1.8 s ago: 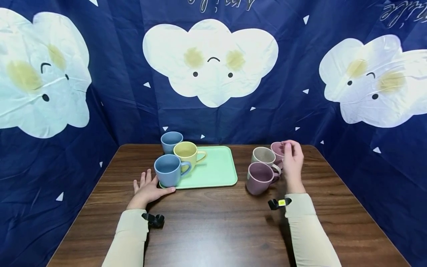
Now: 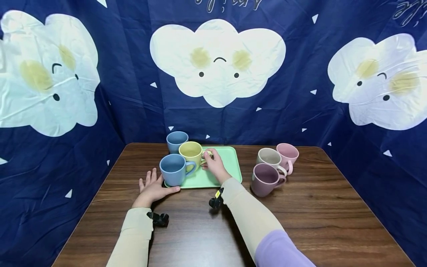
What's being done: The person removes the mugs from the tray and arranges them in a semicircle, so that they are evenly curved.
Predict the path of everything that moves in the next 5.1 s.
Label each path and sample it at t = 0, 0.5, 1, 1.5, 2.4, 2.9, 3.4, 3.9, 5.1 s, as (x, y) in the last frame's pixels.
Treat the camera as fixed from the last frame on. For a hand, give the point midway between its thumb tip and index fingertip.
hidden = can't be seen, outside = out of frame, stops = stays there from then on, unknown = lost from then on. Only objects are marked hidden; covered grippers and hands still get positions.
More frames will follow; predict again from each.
yellow mug: (191, 154) (194, 156) (200, 150) (212, 136) (258, 126) (284, 126) (306, 132) (319, 139) (313, 161)
right hand: (198, 152) (203, 152) (209, 145) (223, 132) (271, 123) (300, 123) (325, 130) (339, 139) (330, 163)

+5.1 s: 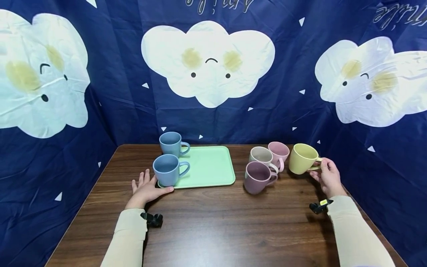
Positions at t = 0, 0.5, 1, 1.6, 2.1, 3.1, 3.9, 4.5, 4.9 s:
right hand: (318, 160) (314, 164) (313, 164) (312, 168) (298, 173) (285, 168) (296, 164) (250, 142) (209, 150)

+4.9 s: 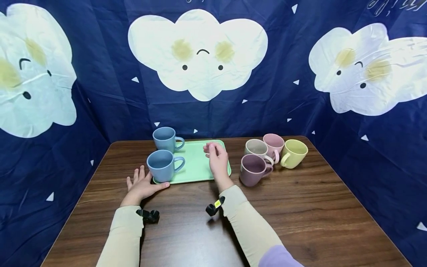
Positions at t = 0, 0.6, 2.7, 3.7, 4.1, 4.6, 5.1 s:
blue mug: (161, 166) (161, 166) (211, 158) (256, 171) (267, 177) (269, 185) (268, 189)
right hand: (203, 144) (174, 156) (224, 150) (270, 164) (281, 171) (282, 179) (280, 183)

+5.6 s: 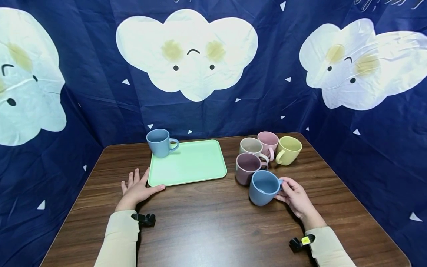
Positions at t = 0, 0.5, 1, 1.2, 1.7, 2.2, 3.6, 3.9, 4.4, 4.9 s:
right hand: (276, 182) (276, 182) (273, 177) (271, 175) (269, 173) (267, 172) (219, 109) (197, 114) (177, 131) (171, 140)

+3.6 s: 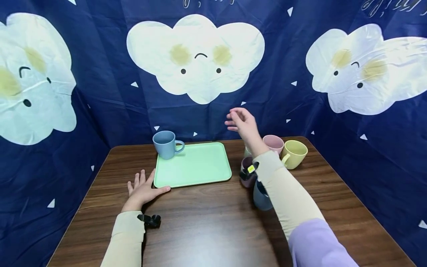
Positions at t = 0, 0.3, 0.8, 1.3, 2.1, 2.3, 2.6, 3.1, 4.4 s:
blue mug: (165, 145) (165, 145) (165, 145) (165, 145) (166, 146) (168, 148) (171, 153) (178, 146) (246, 126)
right hand: (225, 112) (204, 116) (184, 133) (177, 142) (174, 145) (176, 146) (180, 147) (188, 139) (259, 120)

